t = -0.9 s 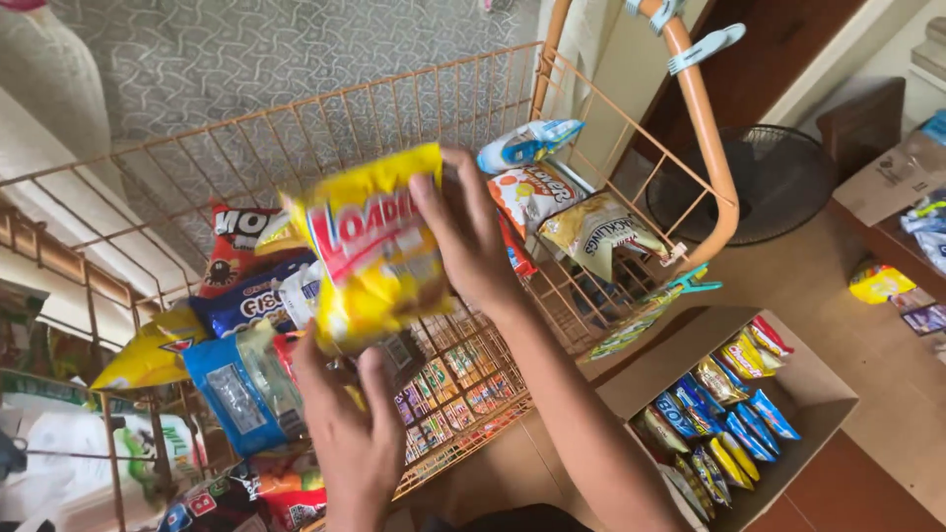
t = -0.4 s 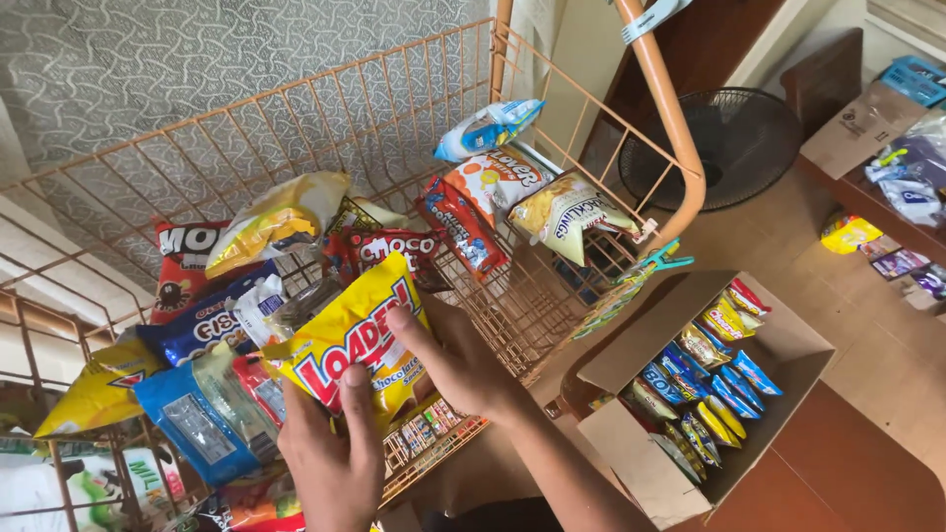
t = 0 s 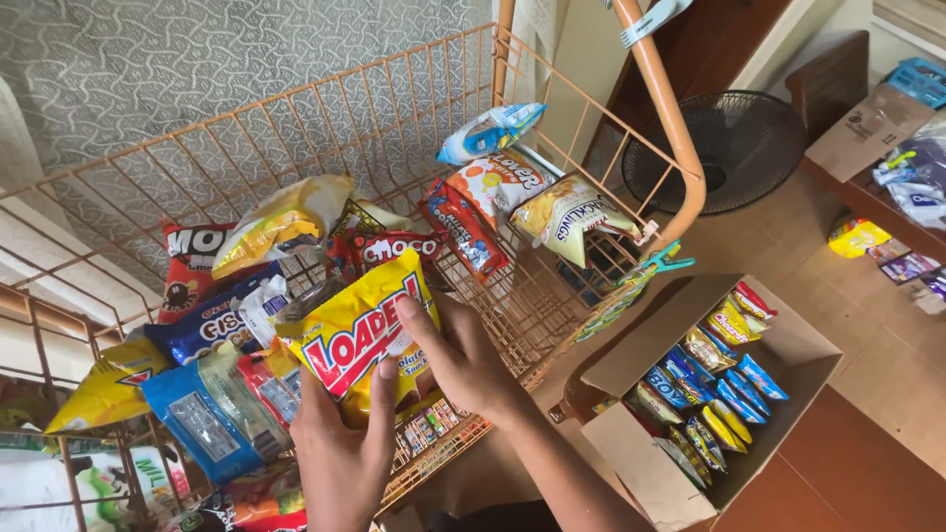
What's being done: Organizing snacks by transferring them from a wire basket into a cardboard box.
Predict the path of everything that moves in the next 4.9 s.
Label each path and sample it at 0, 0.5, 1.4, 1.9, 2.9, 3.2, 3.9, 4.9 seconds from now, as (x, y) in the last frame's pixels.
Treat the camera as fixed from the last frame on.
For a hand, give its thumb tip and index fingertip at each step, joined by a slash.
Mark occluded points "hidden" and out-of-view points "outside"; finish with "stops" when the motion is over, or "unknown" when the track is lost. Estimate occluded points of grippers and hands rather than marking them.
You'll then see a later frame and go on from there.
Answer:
yellow Loaded snack bag: (365, 340) (410, 322) (463, 303) (477, 295) (574, 304) (667, 343) (793, 419) (791, 370)
left hand: (387, 365)/(350, 353) (425, 357)/(395, 322) (458, 336)/(428, 297) (478, 328)/(448, 299) (575, 333)/(548, 313) (663, 371)/(629, 351) (784, 409)/(767, 409) (784, 365)/(783, 354)
right hand: (408, 302)/(385, 310) (463, 299)/(439, 283) (523, 299)/(495, 281) (533, 286)/(508, 274) (626, 308)/(603, 282) (721, 351)/(694, 328) (824, 429)/(801, 421) (799, 386)/(810, 374)

